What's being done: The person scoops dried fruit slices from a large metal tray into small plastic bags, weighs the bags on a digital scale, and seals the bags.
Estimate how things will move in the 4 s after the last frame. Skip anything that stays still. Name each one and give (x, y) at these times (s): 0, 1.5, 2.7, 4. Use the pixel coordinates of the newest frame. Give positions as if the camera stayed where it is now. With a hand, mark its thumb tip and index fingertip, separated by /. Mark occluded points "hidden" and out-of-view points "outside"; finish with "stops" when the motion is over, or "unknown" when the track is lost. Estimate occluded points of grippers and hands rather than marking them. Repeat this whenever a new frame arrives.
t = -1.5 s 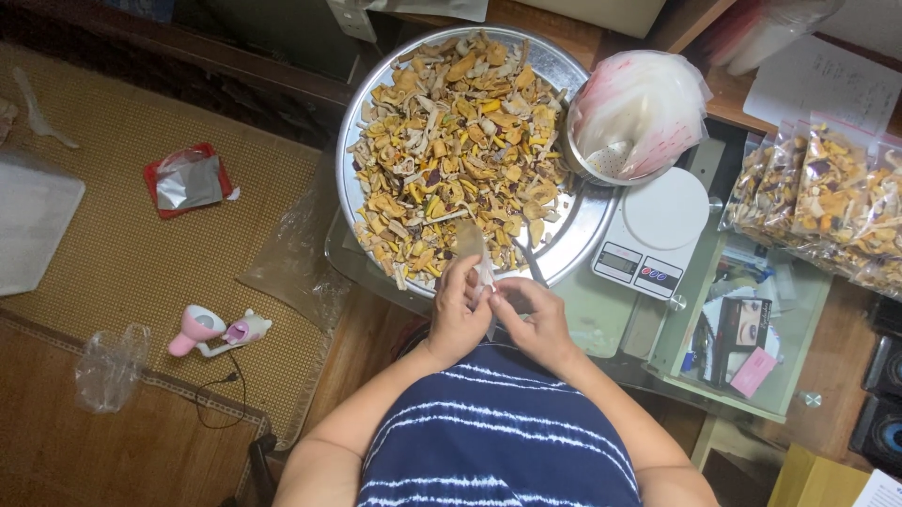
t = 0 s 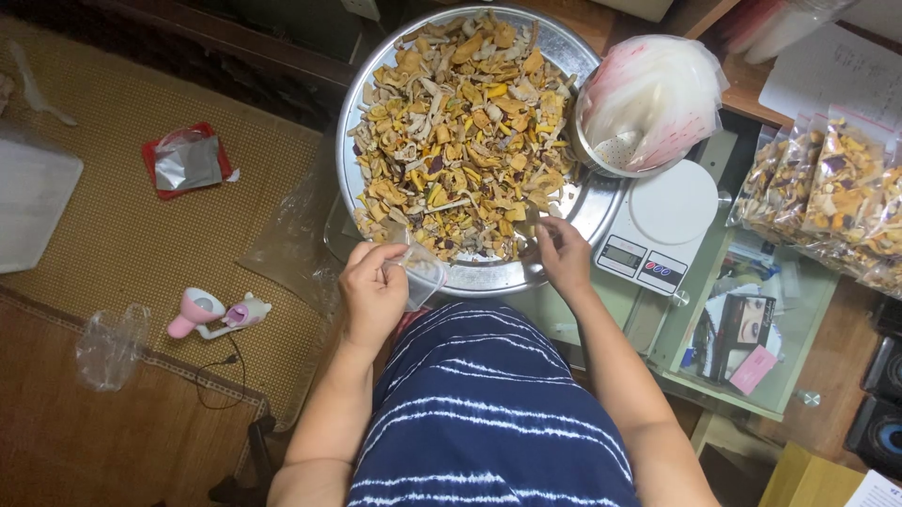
small clear zip bag: (417, 273) (464, 256) (340, 298) (460, 253)
metal spoon: (543, 225) (531, 225) (413, 260) (524, 218)
left hand: (390, 270)/(409, 252) (446, 247)/(455, 233) (315, 300)/(314, 278) (439, 244)/(443, 228)
right hand: (538, 228)/(539, 221) (559, 213)/(547, 211) (443, 247)/(440, 252) (554, 212)/(548, 204)

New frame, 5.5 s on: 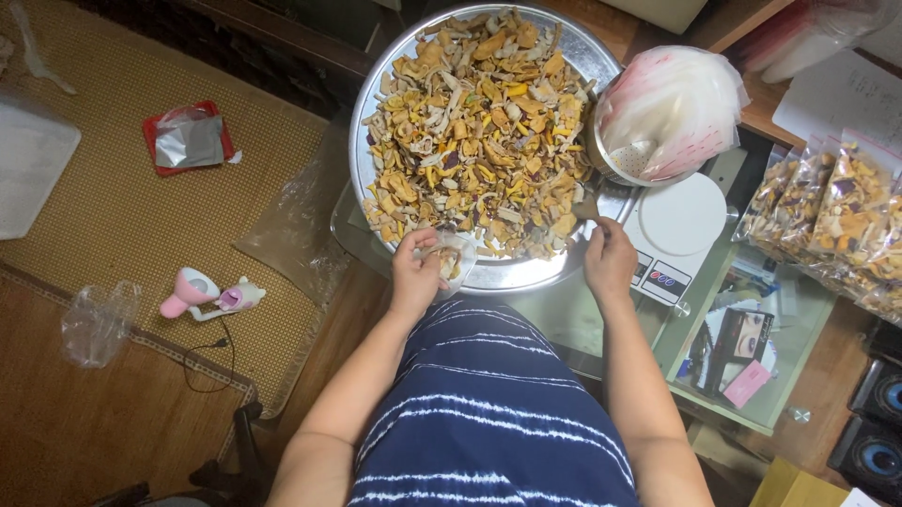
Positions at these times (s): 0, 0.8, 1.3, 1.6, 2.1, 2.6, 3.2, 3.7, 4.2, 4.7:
small clear zip bag: (451, 262) (464, 252) (478, 247) (452, 248) (432, 252) (439, 258) (464, 249) (467, 254) (442, 255) (438, 257)
metal spoon: (592, 214) (547, 219) (496, 246) (591, 215) (558, 238) (527, 232) (543, 234) (485, 249) (527, 277) (526, 233)
left hand: (433, 257)/(433, 232) (443, 248)/(443, 224) (459, 241)/(460, 217) (431, 243)/(429, 218) (411, 246)/(407, 222) (416, 252)/(411, 226) (442, 244)/(439, 218) (447, 247)/(444, 221) (418, 250)/(413, 223) (414, 253)/(410, 225)
right hand: (599, 231)/(597, 221) (570, 224)/(563, 214) (520, 273)/(503, 259) (607, 238)/(600, 224) (572, 252)/(568, 242) (547, 231)/(541, 225) (567, 235)/(559, 224) (506, 276)/(491, 265) (558, 259)/(554, 260) (560, 224)/(554, 223)

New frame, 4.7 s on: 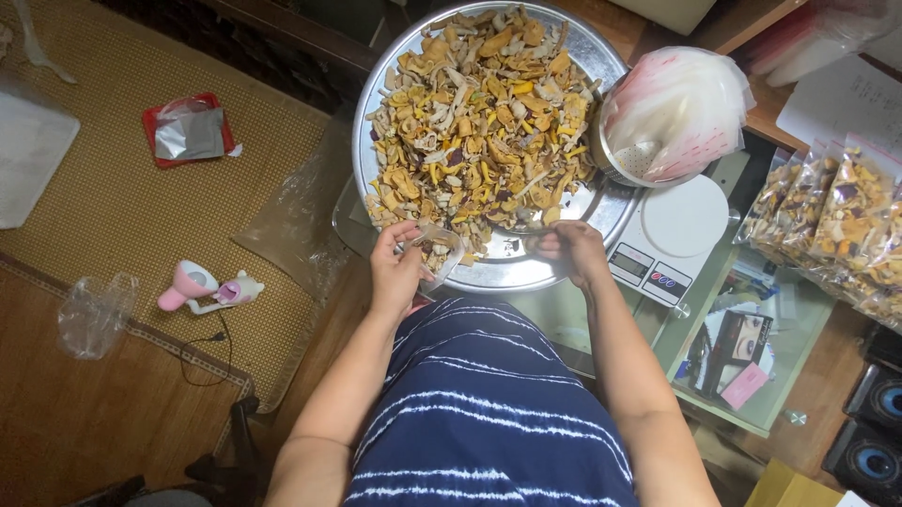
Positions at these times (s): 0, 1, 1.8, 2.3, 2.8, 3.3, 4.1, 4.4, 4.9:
small clear zip bag: (438, 255) (465, 249) (456, 252) stops
metal spoon: (526, 232) (536, 235) (541, 265) (550, 222) (567, 208) (602, 205) (566, 209) (542, 215) (535, 214)
left hand: (414, 251)/(410, 222) (442, 243)/(439, 216) (432, 247)/(429, 220) stops
right hand: (559, 224)/(554, 223) (554, 238)/(548, 231) (582, 251)/(575, 251) (583, 211)/(577, 211) (584, 219)/(578, 211) (615, 223)/(611, 211) (574, 225)/(571, 216) (557, 222)/(551, 214) (559, 217)/(556, 210)

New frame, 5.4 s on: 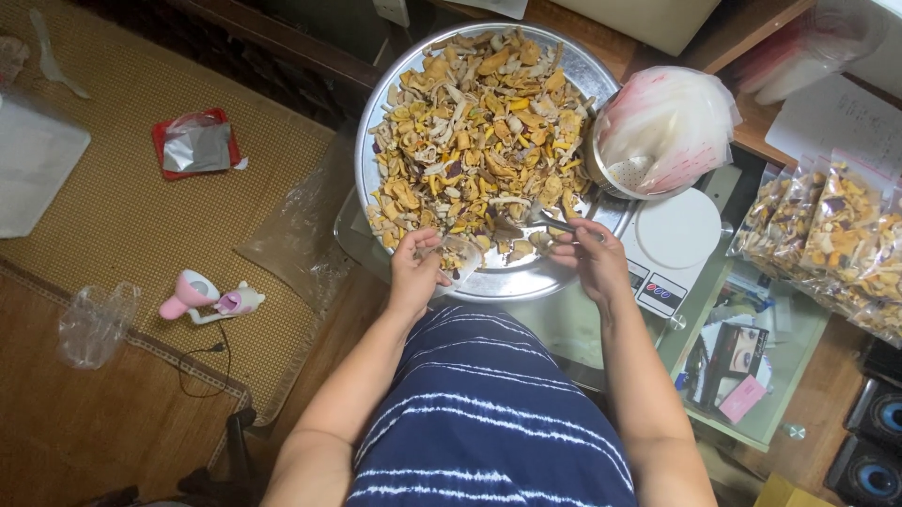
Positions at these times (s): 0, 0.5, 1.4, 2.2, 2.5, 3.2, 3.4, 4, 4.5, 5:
small clear zip bag: (459, 259) (470, 263) (459, 260) (461, 262) (463, 262) (465, 260) (465, 266) (425, 254) (424, 261) (465, 256)
metal spoon: (550, 223) (528, 248) (578, 228) (526, 234) (536, 225) (529, 240) (535, 254) (523, 266) (511, 249) (545, 242)
left hand: (434, 257)/(432, 230) (450, 258)/(448, 232) (437, 261)/(432, 228) (437, 265)/(434, 234) (441, 262)/(437, 232) (440, 260)/(434, 230) (441, 264)/(437, 230) (401, 247)/(401, 210) (399, 258)/(399, 226) (443, 252)/(436, 220)
right hand: (578, 226)/(574, 220) (553, 251)/(544, 242) (600, 241)/(593, 233) (552, 233)/(546, 228) (567, 229)/(562, 223) (565, 263)/(556, 250) (556, 260)/(549, 252) (548, 265)/(543, 262) (537, 245)/(527, 243) (590, 252)/(573, 247)

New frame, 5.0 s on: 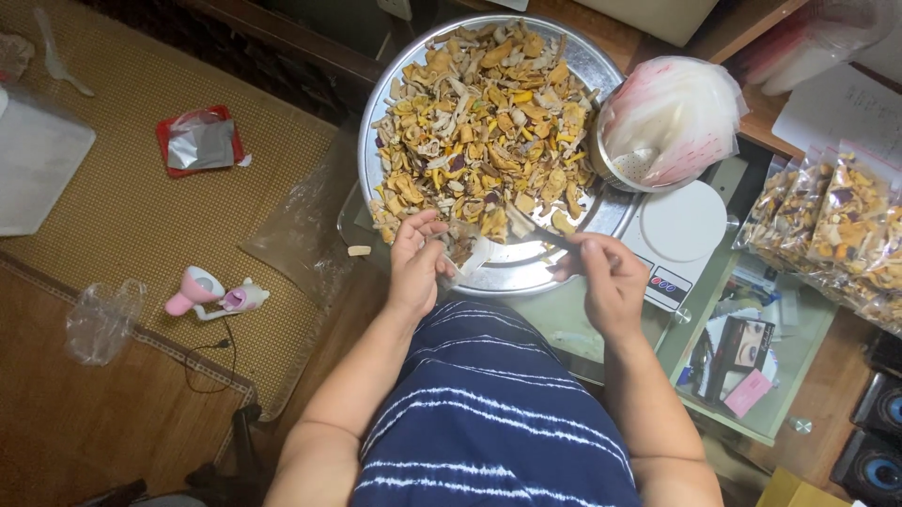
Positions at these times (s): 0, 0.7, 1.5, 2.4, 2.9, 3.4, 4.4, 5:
small clear zip bag: (462, 248) (473, 261) (569, 297) (666, 241) (654, 243) (654, 243) (660, 235) (663, 236)
metal spoon: (540, 232) (525, 254) (508, 244) stops
pale oblong dried fruit slice: (358, 251) (358, 251) (358, 251) (336, 244) (343, 235) (351, 225) hidden hidden
left hand: (441, 245)/(433, 213) (451, 247)/(445, 214) (548, 295)/(561, 234) (343, 263)/(324, 222) (349, 252)/(348, 236) (365, 224)/(354, 211) (454, 250)/(455, 236) (456, 253)/(455, 239)
right hand: (587, 242)/(570, 238) (537, 268)/(533, 261) (581, 299)/(577, 275) (664, 280)/(669, 272) (631, 308)/(637, 301) (621, 308)/(623, 302) (632, 275)/(635, 278) (618, 288)/(622, 288)

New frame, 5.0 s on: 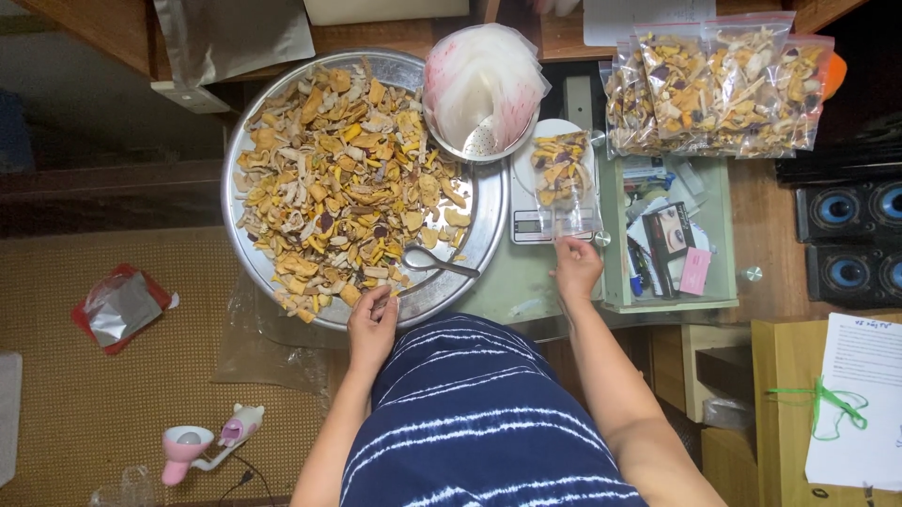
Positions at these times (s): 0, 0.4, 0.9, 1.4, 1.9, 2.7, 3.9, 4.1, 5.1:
small clear zip bag: (565, 180) (560, 183) (560, 183) (560, 180) (560, 182) (560, 182) (459, 290) (459, 289) (471, 313)
left hand: (395, 300)/(388, 288) (400, 302)/(393, 289) (402, 303)/(397, 289) (402, 305)/(396, 292) (401, 305)/(396, 294) (405, 304)/(400, 293) (440, 287)/(453, 282) (434, 283)/(447, 284) (459, 307)/(458, 295)
right hand: (558, 243)/(562, 240) (468, 274)/(469, 263) (563, 248)/(576, 225) (556, 234)/(567, 214) (515, 280)/(538, 256) (584, 235)/(622, 217) (515, 266)/(512, 272) (497, 294)/(502, 258) (483, 303)/(484, 294)

